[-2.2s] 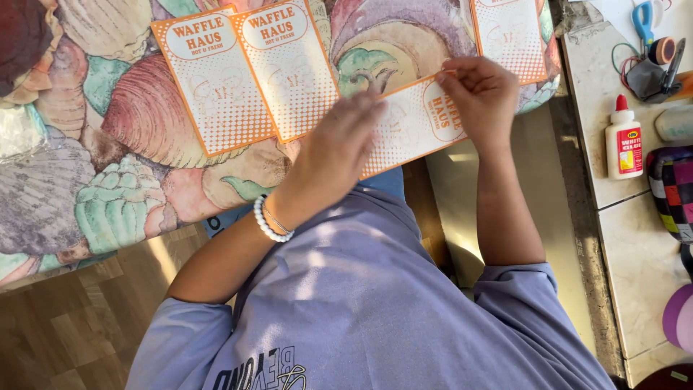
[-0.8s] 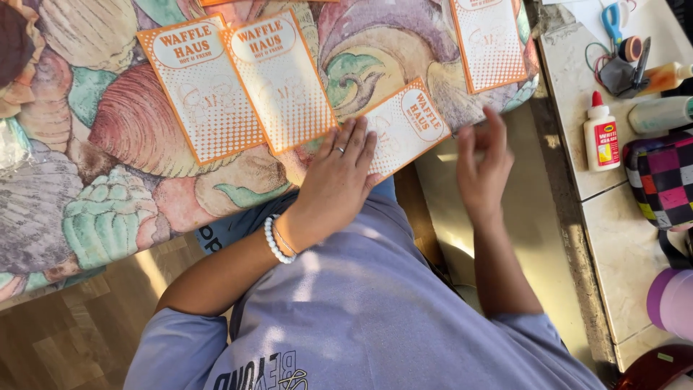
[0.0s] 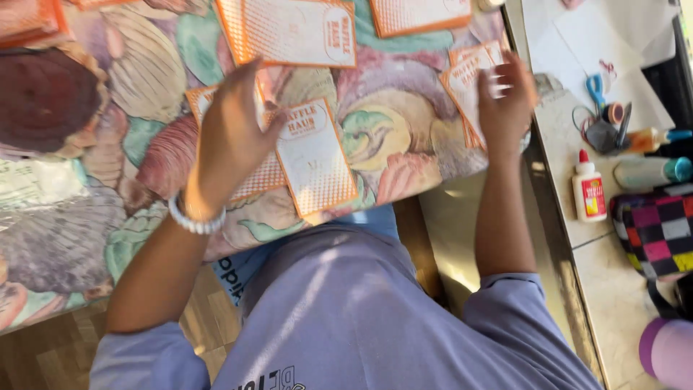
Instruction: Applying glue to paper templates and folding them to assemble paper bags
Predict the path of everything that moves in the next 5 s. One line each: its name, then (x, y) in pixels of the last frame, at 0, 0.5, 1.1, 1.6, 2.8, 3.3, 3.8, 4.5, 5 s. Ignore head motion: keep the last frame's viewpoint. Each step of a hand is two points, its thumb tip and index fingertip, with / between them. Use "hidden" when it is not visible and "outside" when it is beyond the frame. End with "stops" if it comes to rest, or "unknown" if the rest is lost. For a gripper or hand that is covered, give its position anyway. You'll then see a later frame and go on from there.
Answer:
thick stack of Waffle Haus paper templates: (290, 30) (289, 21) (279, 1) (286, 7) (280, 29) stops
left hand: (285, 110)/(257, 57) (274, 38)/outside (243, 32)/(234, 0) (245, 33)/(244, 13) (270, 74)/(247, 30) (271, 71)/(242, 18) (270, 69)/(242, 18) (271, 68)/(242, 16) (353, 91)/(342, 55)
right hand: (485, 71)/(501, 54) (333, 60)/(350, 6) (330, 6)/outside (328, 20)/(331, 9) outside outside outside outside (518, 69)/(540, 48)

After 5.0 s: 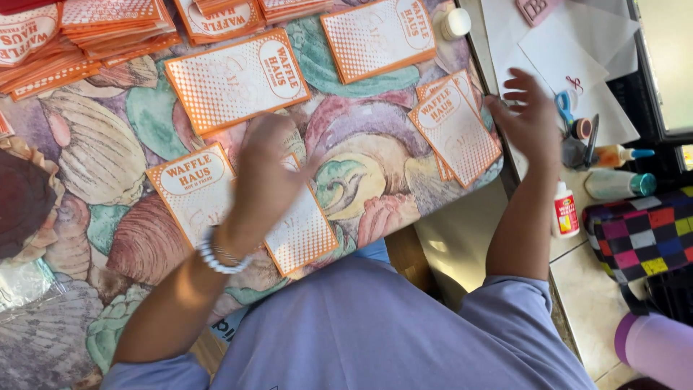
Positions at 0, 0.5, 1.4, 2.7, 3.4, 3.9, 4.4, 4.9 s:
orange and white Waffle Haus paper bag: (455, 133) (453, 131) (445, 121) (447, 140) stops
small stack of Waffle Haus paper bags: (452, 125) (454, 133) (446, 123) (447, 141) stops
folded Waffle Haus paper template: (295, 222) (295, 222) (295, 222) (315, 207) (355, 183) (358, 186) (350, 176) (352, 167)
white glue bottle with red tip: (564, 211) (564, 211) (564, 211) (564, 211) (570, 208) (597, 218) (526, 213) (435, 206)
left hand: (321, 150)/(306, 118) (451, 154)/(411, 115) (426, 157)/(400, 116) (317, 238)/(310, 206) (350, 225)/(359, 182) (331, 220)/(347, 193) (324, 212)/(332, 183) (323, 212)/(336, 189)
right hand: (487, 98)/(508, 74) (444, 122)/(472, 100) (457, 142)/(462, 118) (370, 203)/(379, 208) (549, 210)/(595, 205) (577, 217)/(588, 222) unknown

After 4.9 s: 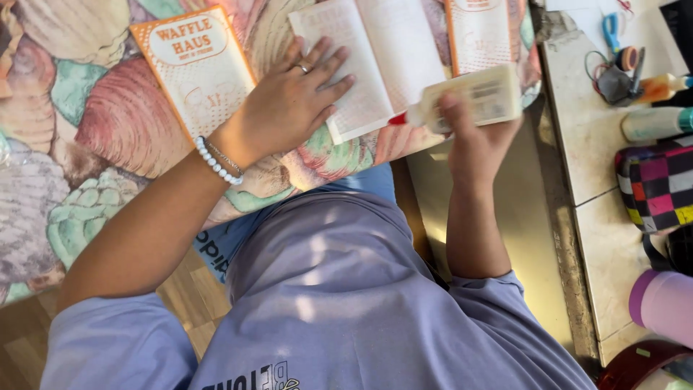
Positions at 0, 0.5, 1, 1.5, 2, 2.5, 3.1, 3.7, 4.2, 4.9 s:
folded Waffle Haus paper template: (374, 54) (375, 65) (376, 73) (377, 76) (380, 78) (380, 79) (382, 79) (376, 78) (353, 64) (348, 59)
white glue bottle with red tip: (468, 101) (388, 125) (389, 127) (385, 132) (389, 131) (397, 128) (435, 115) (503, 103) (518, 108) (454, 100)
left hand: (336, 109)/(352, 81) (338, 135)/(350, 81) (337, 136)/(349, 81) (338, 136)/(350, 81) (338, 135)/(349, 80) (337, 135)/(350, 81) (337, 136)/(350, 79) (343, 118)/(345, 79) (349, 104)/(332, 65) (318, 103)/(336, 98)
right hand: (445, 96)/(495, 69) (358, 128)/(379, 115) (368, 121)/(394, 122) (367, 125)/(395, 124) (372, 126)/(405, 124) (380, 116)/(397, 119) (417, 104)/(436, 106) (497, 91)/(527, 78) (515, 93)/(519, 96) (444, 89)/(476, 84)

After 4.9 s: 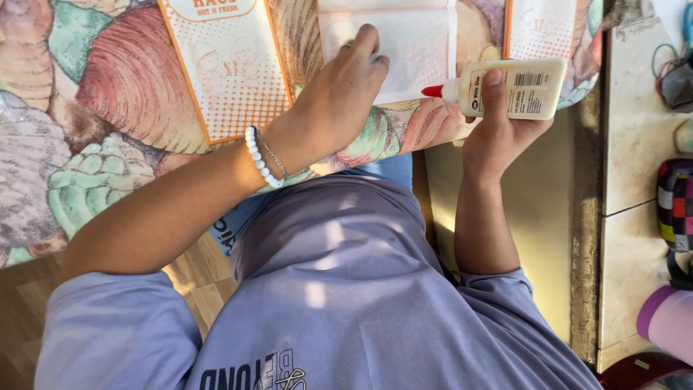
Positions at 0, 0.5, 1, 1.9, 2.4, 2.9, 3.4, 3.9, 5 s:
folded Waffle Haus paper template: (390, 27) (390, 19) (383, 35) (389, 38) (395, 46) (395, 51) (393, 52) (397, 53) (391, 63)
white glue bottle with red tip: (507, 89) (533, 99) (469, 117) (420, 117) (429, 122) (488, 96) (528, 83) (552, 84) (648, 150)
left hand: (348, 77)/(370, 73) (369, 101)/(388, 60) (352, 95)/(370, 58) (355, 112)/(368, 58) (356, 112)/(367, 58) (355, 109)/(367, 58) (355, 108)/(365, 57) (354, 107)/(365, 58) (371, 64)/outside
right hand: (496, 74)/(533, 72) (522, 81)/(530, 81) (456, 100)/(466, 104) (397, 102)/(413, 98) (409, 109)/(445, 106) (470, 78)/(501, 82) (506, 67)/(547, 68) (533, 67)/(571, 79) (648, 154)/(668, 160)

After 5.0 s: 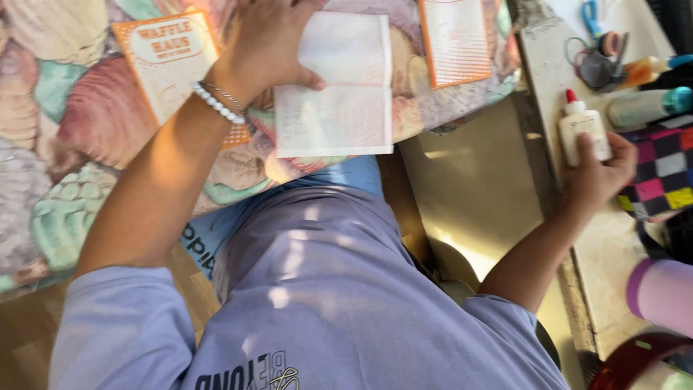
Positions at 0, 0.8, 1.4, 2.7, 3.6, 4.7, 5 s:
folded Waffle Haus paper template: (334, 86) (343, 142) (344, 147) (331, 158) (310, 163) (305, 126) (318, 114)
left hand: (317, 89)/(318, 8) (337, 173)/(343, 104) (379, 148)/(374, 98) (300, 137)/(305, 130) (280, 146)/(279, 143) (273, 114)/(260, 98) (256, 109)/(248, 100)
right hand: (583, 135)/(601, 138) (507, 134)/(523, 119) (386, 150)/(418, 145) (375, 123)/(468, 54) (318, 156)/(337, 104) (343, 129)/(349, 76) (377, 94)/(421, 35)

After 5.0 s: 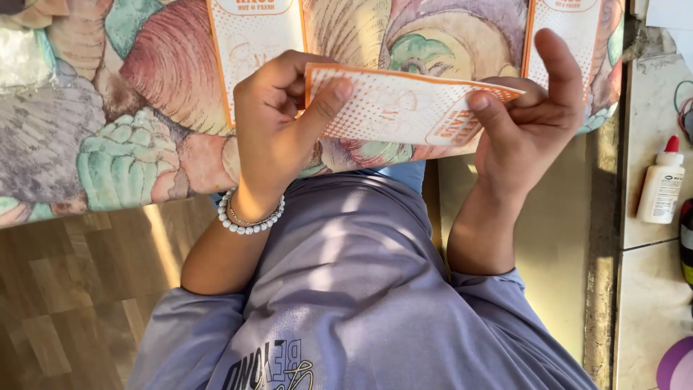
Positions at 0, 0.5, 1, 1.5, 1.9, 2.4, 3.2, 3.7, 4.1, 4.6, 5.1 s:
folded Waffle Haus paper template: (405, 106) (401, 111) (407, 110) (403, 91) (398, 89) (403, 89) (437, 96) (472, 100) (571, 47) (555, 45) (549, 51)
left hand: (347, 87)/(338, 74) (339, 81)/(335, 71) (343, 82)/(344, 76) (347, 109)/(373, 78) (358, 125)/(371, 99) (360, 126)/(374, 96) (413, 170)/(420, 148) (424, 192)/(438, 144) (354, 140)/(346, 90) (298, 120)/(283, 81) (303, 121)/(287, 83)
right hand: (471, 97)/(546, 41) (468, 83)/(517, 47) (483, 74)/(552, 27) (450, 54)/(454, 47) (383, 91)/(378, 54) (457, 50)/(454, 23) (458, 139)/(494, 108) (481, 148)/(530, 115) (586, 80)/(609, 54) outside outside

